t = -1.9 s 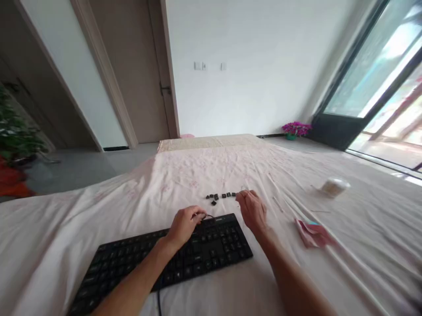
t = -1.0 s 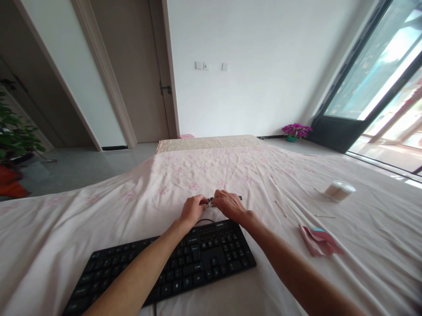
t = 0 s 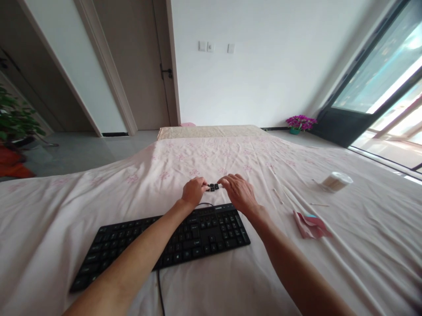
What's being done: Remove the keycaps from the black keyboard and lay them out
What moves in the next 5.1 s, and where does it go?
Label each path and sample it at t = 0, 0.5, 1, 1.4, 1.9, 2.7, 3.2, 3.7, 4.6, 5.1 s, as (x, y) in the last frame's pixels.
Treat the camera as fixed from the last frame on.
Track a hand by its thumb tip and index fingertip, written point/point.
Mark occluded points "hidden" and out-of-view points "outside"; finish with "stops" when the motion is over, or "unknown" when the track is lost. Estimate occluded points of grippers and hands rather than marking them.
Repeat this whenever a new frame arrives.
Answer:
wire keycap puller: (223, 185) (218, 204) (206, 213) (205, 218) (207, 221) (214, 231) (235, 199) (233, 201) (214, 220) (218, 222)
black keycap: hidden hidden hidden hidden hidden (196, 225) (205, 190) (207, 191) stops
left hand: (208, 188)/(208, 187) (200, 207)/(201, 208) (197, 215)/(201, 214) (201, 228)/(200, 228) (205, 227)/(202, 224) (208, 223)/(208, 223) (206, 195)/(210, 188) (208, 193)/(211, 189) (211, 225)/(208, 222) (214, 226)/(210, 224)
right hand: (222, 181)/(218, 187) (209, 211)/(205, 212) (200, 219)/(195, 222) (197, 219)/(193, 225) (200, 221)/(197, 230) (203, 225)/(196, 229) (232, 196)/(223, 197) (226, 199)/(222, 202) (206, 218)/(206, 225) (214, 220)/(211, 226)

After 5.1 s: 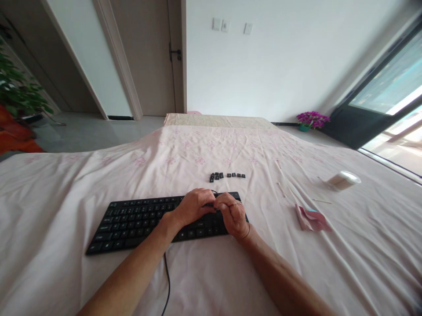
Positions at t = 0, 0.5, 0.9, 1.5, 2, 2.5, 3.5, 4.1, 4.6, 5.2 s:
wire keycap puller: (224, 206) (236, 197) (246, 187) (243, 188) (230, 199) (221, 201) (224, 201) (233, 211) (250, 192) (245, 195)
black keycap: hidden (213, 195) (218, 179) stops
black keycap: hidden hidden hidden hidden hidden hidden hidden (215, 200) (219, 179) (218, 181)
left hand: (219, 210)/(215, 208) (212, 197)/(218, 193) (220, 182)/(223, 181) (220, 181)/(220, 180) (216, 197)/(219, 196) (218, 209)/(214, 204) (220, 210)/(215, 206) (218, 202)/(222, 199) (222, 180)/(225, 179) (224, 184)/(227, 184)
right hand: (221, 204)/(217, 210) (233, 193)/(226, 198) (245, 183)/(238, 185) (244, 184)/(236, 188) (226, 196)/(223, 203) (216, 201)/(214, 208) (221, 198)/(219, 206) (225, 205)/(219, 207) (247, 189)/(239, 190) (246, 188)/(239, 194)

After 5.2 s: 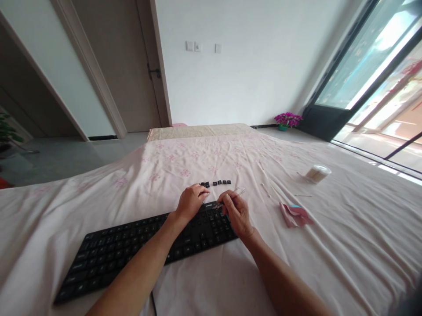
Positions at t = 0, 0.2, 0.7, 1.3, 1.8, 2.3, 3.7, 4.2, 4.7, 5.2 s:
wire keycap puller: (226, 202) (219, 205) (214, 210) (217, 203) (212, 211) (215, 216) (213, 214) (218, 212) (216, 214) (215, 210)
black keycap: hidden hidden hidden hidden hidden hidden (206, 203) (208, 203) (210, 210) (208, 205)
left hand: (208, 194)/(211, 193) (206, 205)/(209, 205) (208, 215)/(208, 215) (205, 217)/(208, 217) (212, 219)/(209, 217) (210, 212)/(212, 211) (205, 200)/(206, 196) (205, 202)/(208, 197) (215, 211)/(212, 204) (211, 212)/(208, 200)
right hand: (226, 195)/(220, 202) (218, 203)/(215, 211) (209, 210)/(209, 218) (211, 206)/(210, 215) (209, 212)/(208, 221) (213, 212)/(208, 215) (218, 209)/(207, 199) (222, 207)/(213, 197) (215, 211)/(207, 203) (213, 213)/(208, 209)

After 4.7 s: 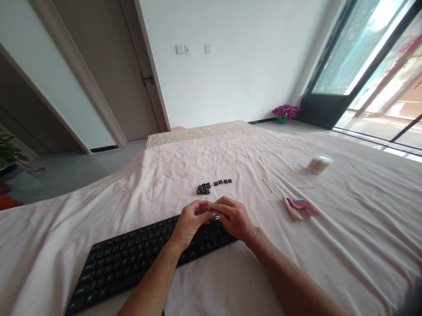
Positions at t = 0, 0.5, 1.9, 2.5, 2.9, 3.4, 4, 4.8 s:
wire keycap puller: (217, 215) (216, 211) (230, 184) (227, 186) (225, 186) (227, 186) (223, 206) (224, 212)
black keycap: (210, 212) (208, 207) (225, 188) (219, 189) (218, 188) stops
left hand: (215, 212)/(212, 205) (212, 213)/(209, 201) (202, 210)/(206, 207) (202, 210)/(206, 207) (202, 210)/(205, 206) (203, 210)/(206, 205) (210, 210)/(215, 209) (221, 211)/(218, 217)
right hand: (215, 212)/(207, 204) (215, 214)/(209, 210) (227, 187)/(227, 186) (222, 187)/(220, 187) (220, 187)/(219, 186) (223, 181)/(216, 190) (219, 206)/(214, 208) (218, 210)/(220, 220)

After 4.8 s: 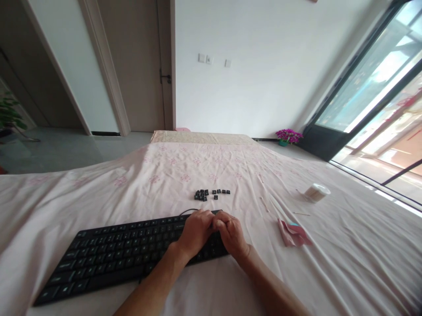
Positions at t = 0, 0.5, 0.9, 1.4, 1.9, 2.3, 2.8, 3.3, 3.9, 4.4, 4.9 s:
wire keycap puller: (222, 223) (225, 227) (216, 215) (229, 195) (232, 193) (232, 216) (225, 218) (225, 219) (224, 223) (224, 225) (224, 214)
black keycap: hidden (214, 214) (213, 213) (221, 197) stops
left hand: (219, 221)/(214, 227) (212, 219)/(217, 210) (211, 218)/(212, 199) (209, 220)/(215, 218) (209, 219)/(215, 218) (210, 219)/(215, 219) (213, 224)/(215, 221) (220, 226)/(216, 224) (222, 223)/(217, 225) (220, 224)/(219, 226) (217, 219)/(216, 218)
right hand: (217, 220)/(217, 231) (218, 218)/(211, 220) (216, 213)/(212, 213) (223, 194)/(222, 195) (231, 187)/(223, 191) (225, 215)/(223, 214) (218, 221)/(217, 220) (217, 220)/(218, 225) (216, 223)/(216, 231) (215, 224)/(216, 230) (217, 211)/(214, 218)

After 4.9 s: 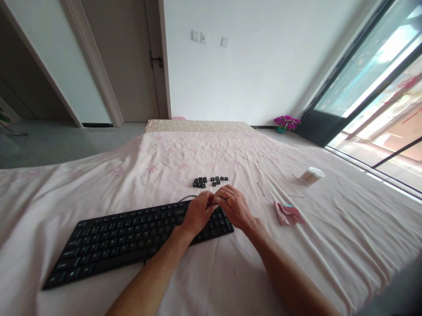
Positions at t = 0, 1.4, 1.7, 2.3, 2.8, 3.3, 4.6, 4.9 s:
wire keycap puller: (223, 198) (233, 187) (234, 183) (236, 182) (231, 181) (237, 195) (230, 214) (229, 211)
black keycap: hidden (213, 198) (208, 192) (228, 184) (224, 183) stops
left hand: (216, 204)/(215, 203) (217, 201)/(213, 195) (212, 195)/(210, 190) (207, 202)/(212, 190) (187, 203)/(187, 204) (189, 205)/(189, 205) (218, 218)/(220, 216) (222, 219)/(219, 216)
right hand: (216, 196)/(213, 203) (233, 182)/(226, 186) (231, 178)/(225, 182) (228, 182)/(227, 184) (224, 181)/(224, 182) (233, 188)/(225, 195) (221, 214)/(219, 219) (221, 211)/(220, 217)

